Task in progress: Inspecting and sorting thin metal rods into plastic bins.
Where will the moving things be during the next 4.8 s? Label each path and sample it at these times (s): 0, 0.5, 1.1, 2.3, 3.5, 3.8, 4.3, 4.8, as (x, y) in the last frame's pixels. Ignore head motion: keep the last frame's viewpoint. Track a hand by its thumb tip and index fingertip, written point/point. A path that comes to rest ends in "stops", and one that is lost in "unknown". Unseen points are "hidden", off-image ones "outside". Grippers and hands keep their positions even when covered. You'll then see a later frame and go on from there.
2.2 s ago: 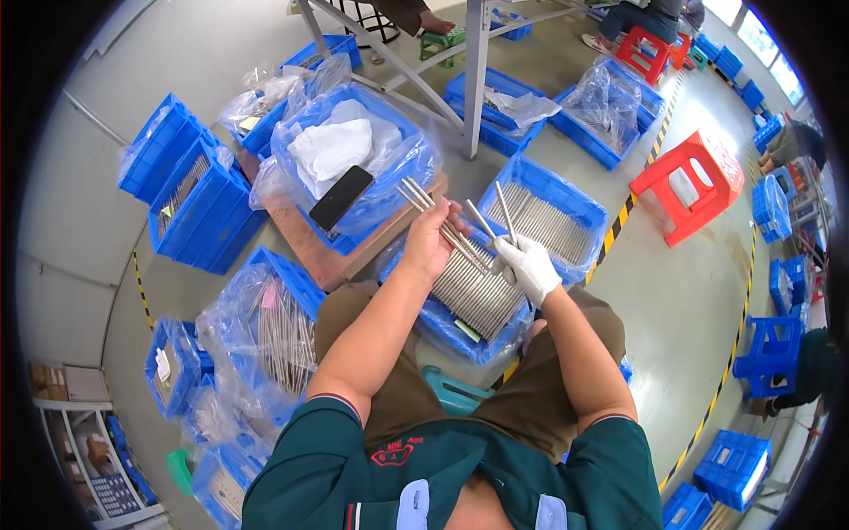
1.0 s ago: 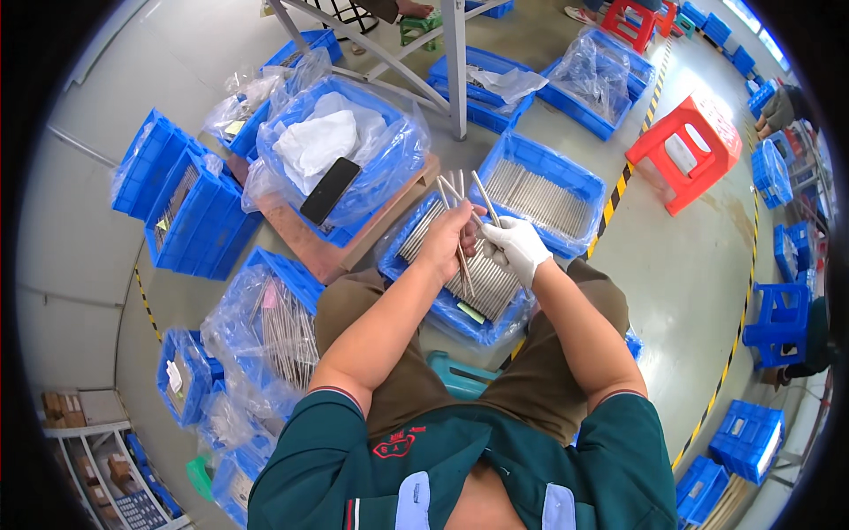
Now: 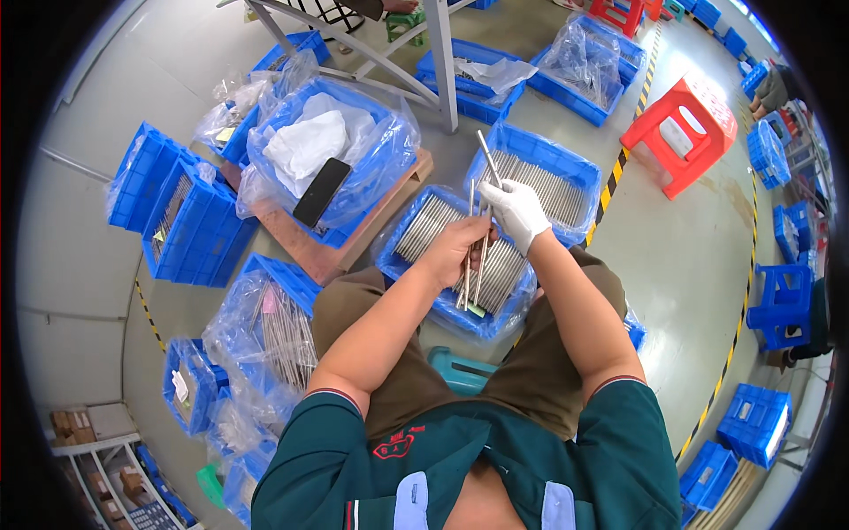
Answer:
bunch of thin metal rods: (475, 241) (475, 246) (442, 224) (462, 229) (484, 253) (480, 256) (489, 262) (481, 272)
left hand: (485, 217)/(493, 236) (475, 221)/(487, 242) (443, 194)/(453, 205) (461, 202)/(478, 205) (488, 215)/(497, 238) (484, 218)/(493, 240) (492, 219)/(501, 243) (489, 243)/(490, 269)
right hand: (483, 185)/(484, 200) (511, 163)/(510, 182) (489, 199)/(481, 206) (473, 213)/(471, 188) (512, 153)/(501, 178) (511, 150)/(499, 173) (536, 146)/(529, 174) (609, 141)/(597, 159)

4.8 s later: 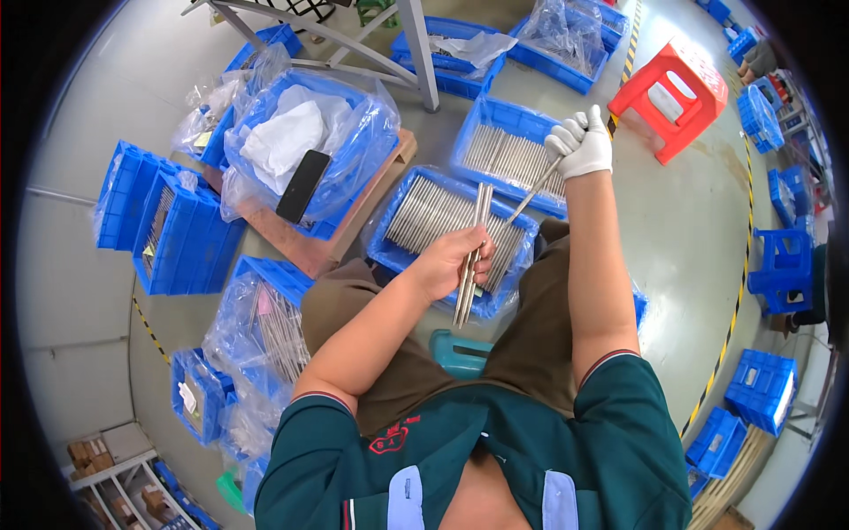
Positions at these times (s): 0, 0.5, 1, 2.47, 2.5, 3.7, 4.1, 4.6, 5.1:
bunch of thin metal rods: (474, 254) (474, 238) (489, 237) (562, 180) (562, 180) hidden hidden hidden hidden
small metal ring gauge: hidden hidden hidden hidden hidden (401, 180) (329, 186) (303, 193) (304, 192)
left hand: (479, 223)/(483, 250) (473, 204)/(481, 232) (495, 213)/(497, 239) (448, 199)/(456, 220) (448, 199)/(456, 220) (391, 165)/(409, 187) (311, 178)/(336, 186) (290, 189)/(309, 194) (291, 185)/(311, 193)
right hand: (598, 108)/(587, 128) (485, 154)/(480, 153) (482, 194)/(488, 226) (563, 178)/(566, 180) (562, 178)/(565, 181) (510, 179)/(513, 176) (431, 240)/(441, 238) (413, 213)/(430, 214) (449, 222)/(456, 224)

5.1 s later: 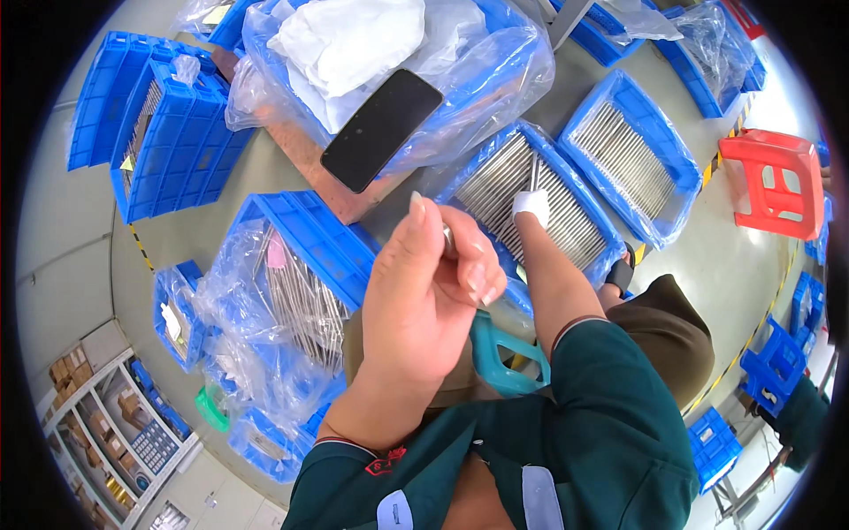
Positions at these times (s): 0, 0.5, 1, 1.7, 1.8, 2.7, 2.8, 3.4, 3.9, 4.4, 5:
bunch of thin metal rods: (535, 183) (566, 227) (664, 275) (664, 258) (678, 248) (711, 285) (730, 282) (701, 281) (666, 254) (648, 278) (641, 294)
left hand: (408, 203)/(468, 255) (516, 183)/(544, 197) (609, 202)/(624, 204) (640, 243)/(645, 249) (628, 232)/(633, 238) (651, 331)/(649, 341) (650, 330)/(647, 341) (653, 347)/(648, 342) (620, 264)/(615, 255) (615, 221)/(627, 221) (641, 263)/(651, 267)
right hand: (529, 196)/(534, 198) (562, 209)/(556, 223) (651, 297)/(645, 297) (647, 271)/(642, 257) (661, 263)/(656, 253) (711, 263)/(695, 273) (725, 256)/(705, 260) (690, 252)/(673, 263) (659, 262)/(638, 273) (639, 291)/(625, 271) (651, 293)/(648, 258)

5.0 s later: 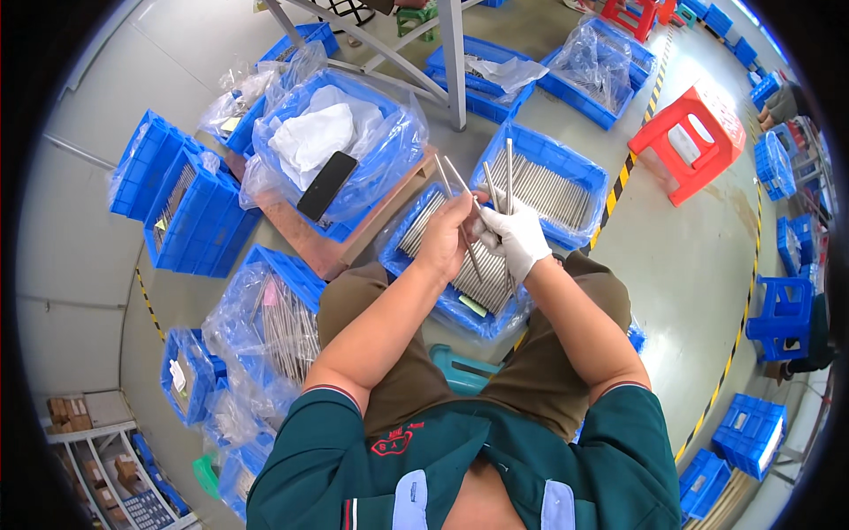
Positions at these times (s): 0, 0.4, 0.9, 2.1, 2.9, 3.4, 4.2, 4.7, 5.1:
bunch of thin metal rods: (486, 219) (487, 218) (475, 222) (475, 247) (451, 219) (451, 223) (464, 224) (476, 246) (494, 262)
left hand: (468, 195)/(485, 199) (472, 195)/(483, 207) (467, 191)/(478, 203) (481, 226)/(493, 248) (440, 183)/(462, 193) (444, 187)/(455, 198) (468, 197)/(484, 206) (482, 211)/(490, 238) (505, 243)/(505, 269)
right hand: (485, 210)/(478, 194) (487, 211)/(481, 191) (500, 194)/(494, 196) (472, 194)/(477, 211) (477, 217)/(469, 218) (472, 210)/(461, 217) (483, 206)/(485, 217) (493, 179)/(492, 195) (557, 141)/(547, 157)

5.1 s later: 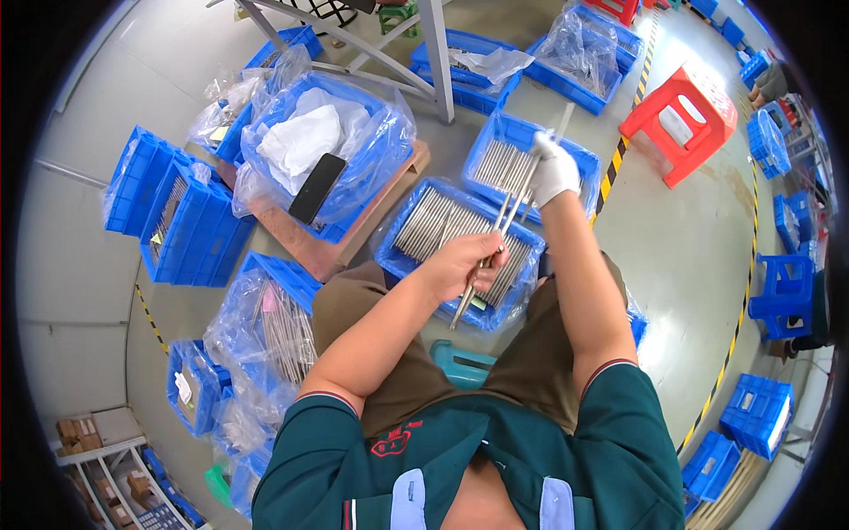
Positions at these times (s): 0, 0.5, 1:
bunch of thin metal rods: (488, 254) (467, 255) (426, 212)
left hand: (497, 235)/(499, 261) (468, 213)/(481, 234) (418, 178)/(433, 185)
right hand: (545, 129)/(536, 146) (465, 189)/(476, 207) (481, 206)/(469, 200)

